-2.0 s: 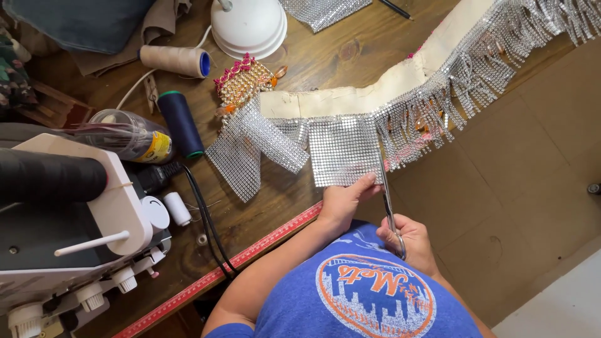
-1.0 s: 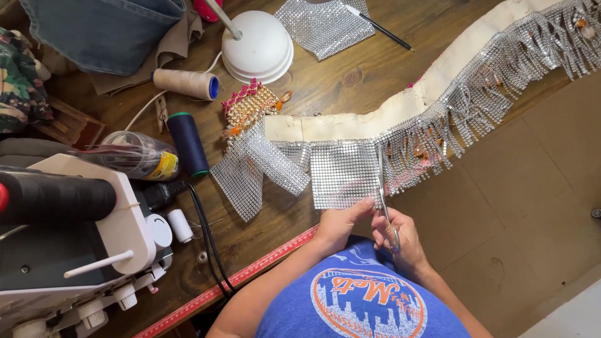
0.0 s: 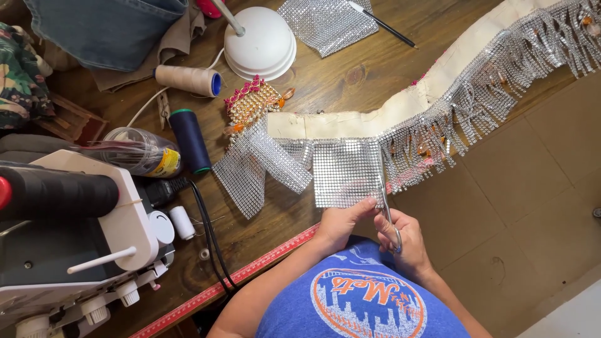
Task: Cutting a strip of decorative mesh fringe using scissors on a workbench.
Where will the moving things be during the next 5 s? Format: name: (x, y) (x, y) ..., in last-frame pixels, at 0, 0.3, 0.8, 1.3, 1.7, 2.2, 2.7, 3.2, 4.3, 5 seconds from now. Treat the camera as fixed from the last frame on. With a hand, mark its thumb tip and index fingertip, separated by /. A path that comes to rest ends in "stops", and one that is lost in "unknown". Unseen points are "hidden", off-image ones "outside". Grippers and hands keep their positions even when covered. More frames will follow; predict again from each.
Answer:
metal scissors: (386, 205) (386, 205) (386, 205) (393, 230) (387, 233) (386, 233) (382, 226) (384, 222) (383, 206) (382, 206)
left hand: (374, 207)/(365, 205) (377, 205)/(369, 206) (378, 203)/(371, 204) (374, 201)/(373, 200) (375, 201)/(375, 199) (376, 202)/(373, 195) (374, 201)/(373, 201) (374, 203)/(372, 198) (376, 203)/(369, 202) (374, 204)/(368, 203)
right hand: (373, 213)/(372, 227) (370, 216)/(372, 230) (369, 218)/(374, 227) (404, 264)/(390, 267) (385, 256)/(380, 262) (376, 255)/(382, 265) (374, 245)/(377, 255) (375, 239)/(377, 248) (371, 217)/(372, 227) (368, 216)/(371, 229)

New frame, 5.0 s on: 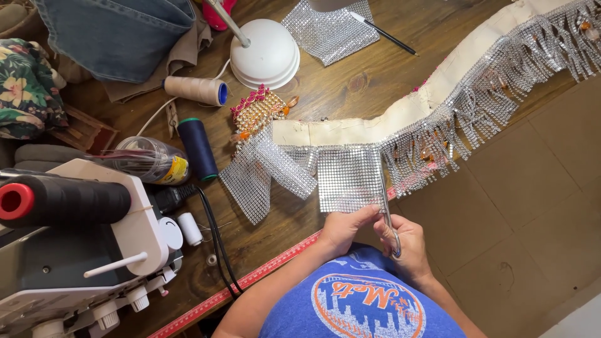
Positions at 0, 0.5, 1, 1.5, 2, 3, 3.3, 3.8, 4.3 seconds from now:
metal scissors: (387, 210) (387, 207) (395, 238) (389, 234) (389, 225) (386, 212) (386, 210) (385, 209) (393, 229)
right hand: (374, 220)/(377, 233) (375, 225)/(379, 234) (394, 269)/(388, 271) (378, 262)/(386, 270) (383, 245)/(385, 254) (375, 228)/(378, 238) (372, 225)/(377, 235) (372, 226)/(378, 234) (398, 271)/(389, 270)

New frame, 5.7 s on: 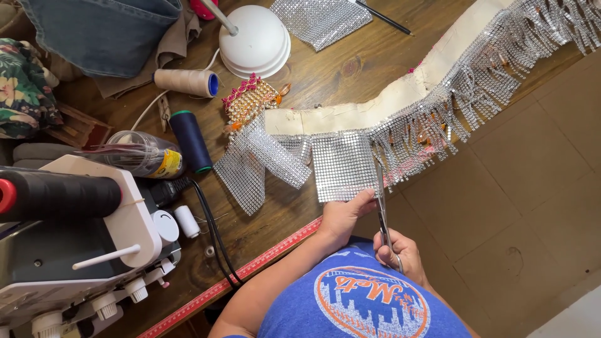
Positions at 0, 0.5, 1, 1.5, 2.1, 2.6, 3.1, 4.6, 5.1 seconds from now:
metal scissors: (383, 217) (382, 217) (380, 210) (378, 204) (378, 201) (376, 200) (377, 198) (378, 216) (375, 210)
left hand: (372, 191)/(372, 190) (372, 190)/(372, 192) (372, 193)/(371, 195) (372, 190)/(371, 192) (370, 192)/(368, 191) (370, 191)/(370, 189) (369, 193)/(359, 203) (369, 191)/(374, 197) (368, 193)/(369, 196)
right hand: (382, 250)/(378, 252) (373, 249)/(381, 257) (376, 227)/(375, 237) (370, 221)/(375, 233) (377, 216)/(369, 230) (368, 216)/(370, 229) (370, 212)/(365, 223) (367, 250)/(380, 260) (365, 228)/(372, 241)

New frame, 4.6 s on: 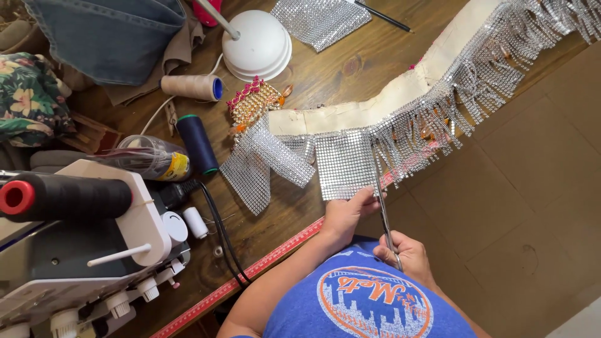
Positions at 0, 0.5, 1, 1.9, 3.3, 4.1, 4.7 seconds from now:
metal scissors: (383, 213) (380, 206) (378, 201) (377, 187) stops
left hand: (373, 187)/(378, 194) (372, 190)/(373, 193) (366, 188)/(373, 192) (357, 178)/(362, 192) (360, 175)/(353, 171) (354, 182)/(351, 178) (354, 180)/(351, 178)
right hand: (373, 247)/(386, 257) (370, 225)/(378, 238) (368, 221)/(374, 232) (365, 196)/(370, 214) (374, 192)/(363, 205) (370, 197)/(368, 212) (368, 196)/(374, 217)

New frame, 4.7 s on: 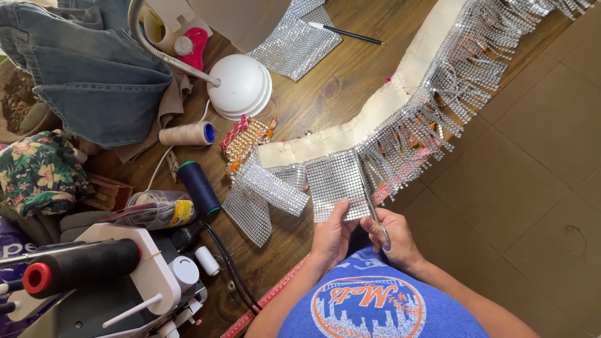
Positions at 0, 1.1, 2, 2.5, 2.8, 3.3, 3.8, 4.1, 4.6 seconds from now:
metal scissors: (371, 205) (378, 233) (377, 239) (376, 235) (377, 232) (373, 217) stops
left hand: (347, 199)/(345, 197) (358, 206)/(358, 204) (355, 206)/(351, 199) stops
right hand: (360, 215)/(370, 235) (385, 267)/(378, 269) (375, 265)/(376, 269) (370, 264)/(382, 271) (371, 266)/(382, 269) (362, 230)/(367, 244) (362, 234)/(370, 243) (355, 225)/(364, 237) (364, 232)/(371, 246)

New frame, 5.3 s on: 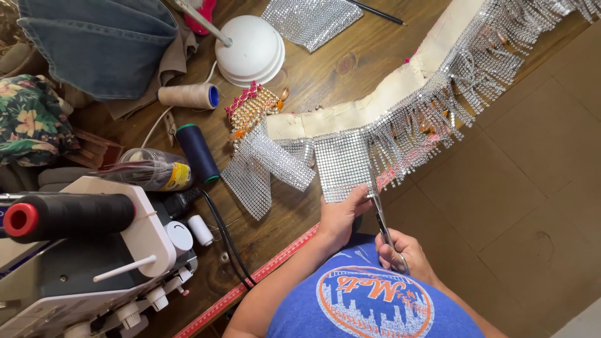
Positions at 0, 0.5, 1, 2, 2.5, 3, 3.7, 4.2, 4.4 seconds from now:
metal scissors: (380, 217) (379, 217) (380, 214) (376, 204) (375, 187) (374, 186) (374, 180) (379, 192) (382, 213)
right hand: (380, 247)/(382, 256) (375, 248)/(381, 256) (372, 247)/(383, 256) (368, 222)/(373, 231) (362, 197)/(368, 212) (359, 197)/(365, 213) (359, 190)/(367, 208) (383, 213)/(376, 223) (391, 246)/(382, 248)

